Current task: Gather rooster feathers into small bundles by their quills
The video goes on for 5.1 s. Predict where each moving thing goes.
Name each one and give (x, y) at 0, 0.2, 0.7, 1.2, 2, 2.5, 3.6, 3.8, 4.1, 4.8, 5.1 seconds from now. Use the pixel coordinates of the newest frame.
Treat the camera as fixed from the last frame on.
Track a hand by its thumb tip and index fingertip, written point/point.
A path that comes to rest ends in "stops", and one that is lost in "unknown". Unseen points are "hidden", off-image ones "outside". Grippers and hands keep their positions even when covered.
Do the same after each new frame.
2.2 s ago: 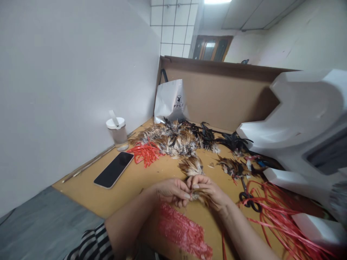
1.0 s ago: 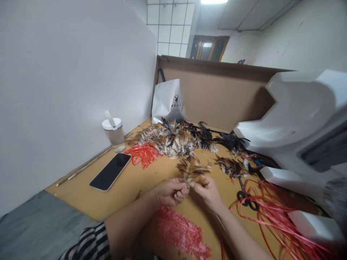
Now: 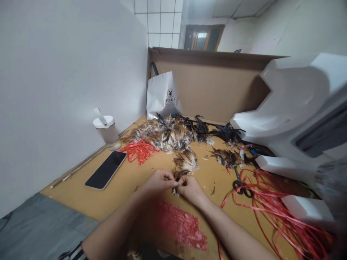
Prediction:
left hand: (178, 184)/(175, 187) (176, 192)/(175, 192) (176, 191)/(175, 192) (176, 186)/(172, 182) (174, 190)/(176, 189) (176, 187)/(174, 188) (178, 185)/(175, 186) (179, 185)/(175, 185) (178, 187)/(175, 186) (172, 189)/(176, 189) (172, 188)/(174, 189)

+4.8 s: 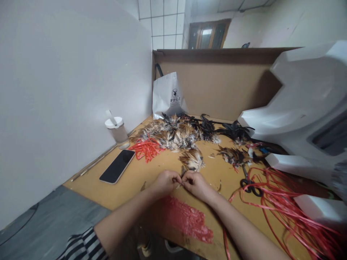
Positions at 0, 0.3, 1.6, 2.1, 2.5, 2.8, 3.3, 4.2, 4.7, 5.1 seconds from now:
bunch of brown and black feathers: (182, 177) (182, 178) (182, 177) (181, 177) (189, 167) (190, 163) (199, 159) (196, 161) (191, 158) (192, 159)
left hand: (178, 185)/(182, 185) (178, 184)/(180, 185) (174, 186)/(174, 190) (180, 192)/(176, 183) (178, 181)/(176, 183) (181, 168)/(181, 171) (200, 169)/(197, 167) (195, 169)/(193, 172) (193, 169)/(188, 168) (194, 170)/(189, 169)
right hand: (186, 183)/(183, 185) (185, 181)/(181, 182) (187, 181)/(186, 185) (188, 181)/(184, 182) (196, 165)/(196, 160) (197, 163)/(195, 169) (199, 162)/(202, 165) (197, 166)/(199, 172) (191, 165)/(195, 167) (195, 167)/(197, 170)

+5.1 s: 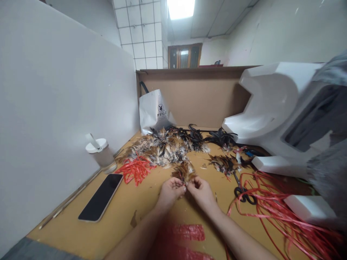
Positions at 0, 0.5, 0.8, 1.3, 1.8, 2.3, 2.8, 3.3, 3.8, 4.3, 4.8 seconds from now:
left hand: (187, 188)/(181, 187) (184, 188)/(185, 187) (184, 189)/(186, 190) (186, 189)/(188, 192) (183, 184)/(185, 187) (182, 181)/(184, 186) (182, 182)/(182, 184) (183, 184)/(184, 186) (184, 184)/(184, 186) (186, 187)/(184, 188) (186, 187)/(185, 188)

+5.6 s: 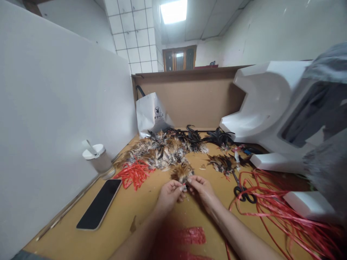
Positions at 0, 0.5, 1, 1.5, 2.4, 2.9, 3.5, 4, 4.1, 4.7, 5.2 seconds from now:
left hand: (185, 186)/(183, 189) (184, 188)/(182, 189) (184, 189)/(182, 191) (183, 187)/(182, 190) (184, 186)/(180, 190) (181, 186)/(179, 191) (178, 183)/(176, 188) (181, 183)/(177, 188) stops
right hand: (188, 179)/(188, 181) (186, 182)/(188, 186) (186, 184)/(189, 189) (184, 183)/(188, 189) (185, 184)/(189, 189) (184, 183)/(187, 188) (181, 188)/(181, 192) (184, 187)/(185, 192) (184, 187)/(184, 193) (183, 185)/(184, 190) (186, 183)/(186, 189)

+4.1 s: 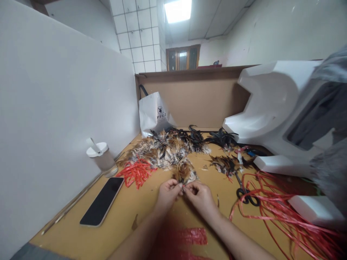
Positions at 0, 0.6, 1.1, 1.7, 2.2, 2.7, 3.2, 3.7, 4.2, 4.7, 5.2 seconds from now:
bunch of brown and black feathers: (181, 179) (183, 178) (184, 180) (183, 178) (185, 177) (183, 179) (180, 180) (215, 160) (222, 165) (217, 165) (219, 164)
left hand: (183, 184)/(180, 188) (183, 184)/(180, 188) (183, 185)/(182, 190) (185, 188)/(184, 192) (185, 188)/(184, 191) (180, 181)/(180, 181) (168, 174)/(171, 174) stops
right hand: (186, 188)/(186, 193) (185, 186)/(186, 190) (188, 183)/(188, 189) (186, 183)/(189, 189) (187, 184)/(189, 190) (184, 187)/(188, 192) (186, 188)/(188, 194) (216, 164)/(218, 170) (224, 168)/(223, 173) (221, 173)/(218, 171) (219, 170)/(216, 170)

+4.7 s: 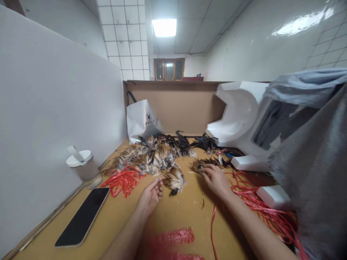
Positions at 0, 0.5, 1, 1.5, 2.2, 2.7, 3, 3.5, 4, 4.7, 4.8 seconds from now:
bunch of brown and black feathers: (202, 167) (203, 166) (204, 165) (208, 167) stops
small tuft of tan feathers: (160, 175) (161, 175) (161, 175) (161, 176) (161, 177) (161, 177) (160, 176) (162, 177) (164, 178) (166, 178) (168, 179)
left hand: (159, 181)/(161, 179) (159, 180)/(160, 179) (159, 181)/(160, 179) (159, 182)/(161, 180) (159, 182)/(161, 180) (159, 182)/(161, 180) (159, 181)/(161, 179) (159, 181)/(161, 179) (160, 182)/(162, 180) (162, 182)/(164, 180) (165, 183)/(167, 182)
right hand: (205, 174)/(202, 173) (203, 171)/(201, 172) (205, 166)/(204, 168) (214, 171)/(213, 174) (202, 177)/(207, 165) (183, 189)/(182, 190) (174, 200)/(174, 204) (185, 184)/(183, 185) (181, 183)/(179, 182) (183, 184)/(182, 186) (182, 183)/(182, 185)

